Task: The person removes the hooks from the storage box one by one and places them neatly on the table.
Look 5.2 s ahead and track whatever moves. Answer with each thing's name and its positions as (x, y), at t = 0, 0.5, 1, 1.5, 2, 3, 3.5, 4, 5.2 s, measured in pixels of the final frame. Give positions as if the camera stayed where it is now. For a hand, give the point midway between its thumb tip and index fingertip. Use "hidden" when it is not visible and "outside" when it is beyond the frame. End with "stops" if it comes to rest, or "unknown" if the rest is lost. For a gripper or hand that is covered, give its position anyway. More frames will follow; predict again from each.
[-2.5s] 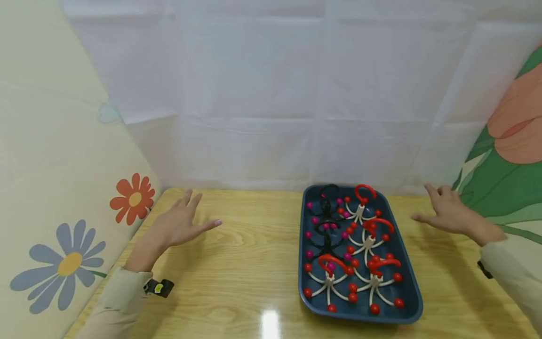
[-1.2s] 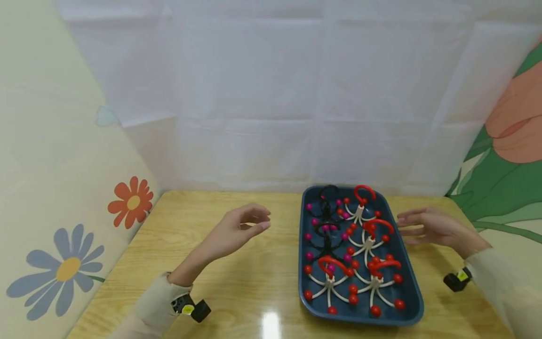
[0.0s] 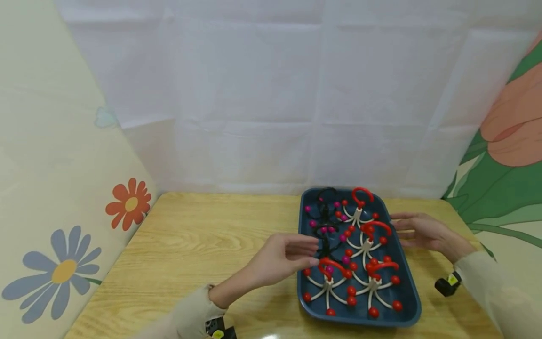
white and red claw hook: (328, 283) (328, 283) (328, 283) (329, 284) (329, 284) (332, 281) (329, 273) (320, 263) (277, 226)
left hand: (301, 250) (307, 255) (310, 256) (313, 261) (313, 263) (315, 256) (311, 247) (299, 235) (256, 201)

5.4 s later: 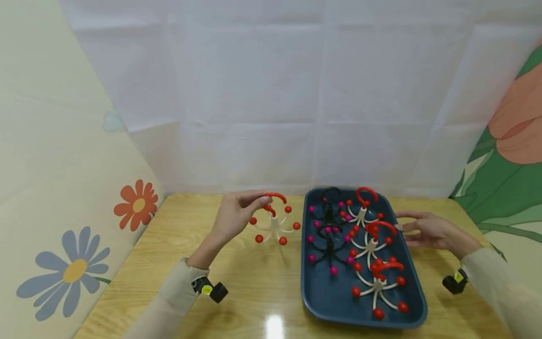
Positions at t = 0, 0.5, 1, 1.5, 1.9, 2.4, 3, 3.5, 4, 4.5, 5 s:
white and red claw hook: (274, 222) (270, 214) (271, 210) stops
left hand: (254, 198) (251, 191) (251, 188) (252, 187) (252, 187) (254, 186) (256, 183) (277, 194) (319, 226) (345, 238) (362, 252)

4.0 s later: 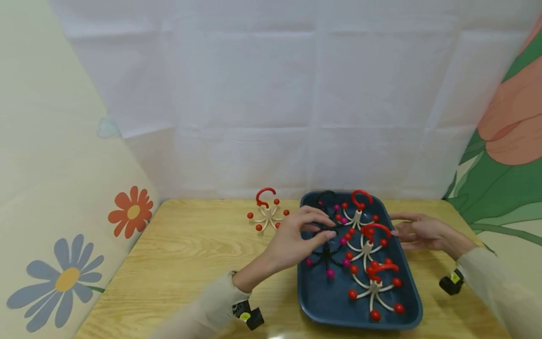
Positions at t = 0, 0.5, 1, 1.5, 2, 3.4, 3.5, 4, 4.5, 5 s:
white and red claw hook: (374, 285) (374, 285) (374, 285) (374, 285) (374, 285) (376, 284) (375, 283) (370, 270) (359, 256) (331, 239)
left hand: (315, 229) (341, 240) (358, 254) (368, 265) (369, 269) (366, 259) (366, 256) (359, 244) (341, 228) (310, 209)

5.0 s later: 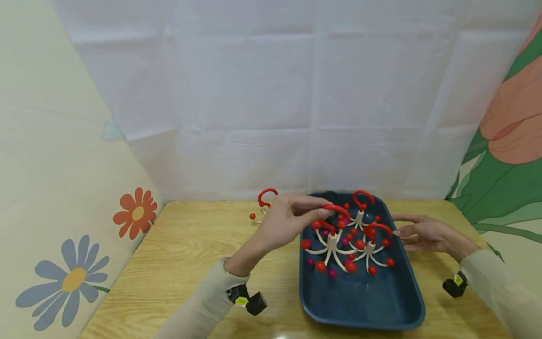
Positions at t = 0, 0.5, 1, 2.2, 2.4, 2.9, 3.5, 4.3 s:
white and red claw hook: (333, 239) (292, 219) (259, 205) (232, 206) (234, 207) (236, 210) (238, 211) (241, 212)
left hand: (312, 209) (268, 190) (233, 180) (206, 181) (208, 183) (213, 187) (215, 188) (217, 190)

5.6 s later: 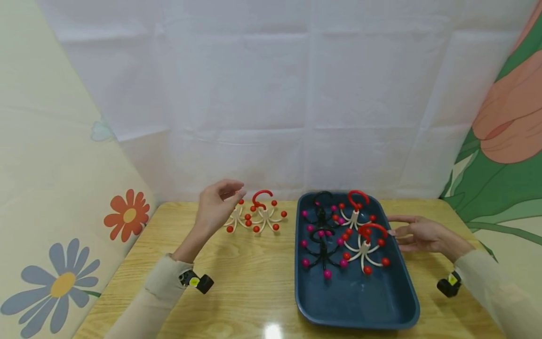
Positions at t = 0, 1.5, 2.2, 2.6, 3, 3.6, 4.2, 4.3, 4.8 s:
black and pink claw hook: (323, 249) (323, 249) (323, 249) (323, 249) (322, 249) (322, 245) (319, 233) (317, 229) (298, 220)
left hand: (228, 188) (289, 224) (302, 227) (306, 228) (307, 229) (306, 224) (297, 209) (295, 206) (273, 198)

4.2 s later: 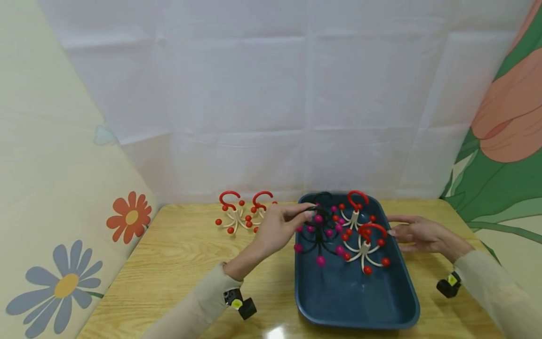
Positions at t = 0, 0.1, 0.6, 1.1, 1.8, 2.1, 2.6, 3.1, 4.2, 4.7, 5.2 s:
black and pink claw hook: (319, 234) (317, 230) (298, 220) (280, 225) (271, 234) (269, 237) stops
left hand: (297, 209) (294, 206) (273, 199) (257, 202) (250, 211) (249, 214) (248, 217) (246, 219) (256, 208) (269, 211) (290, 228)

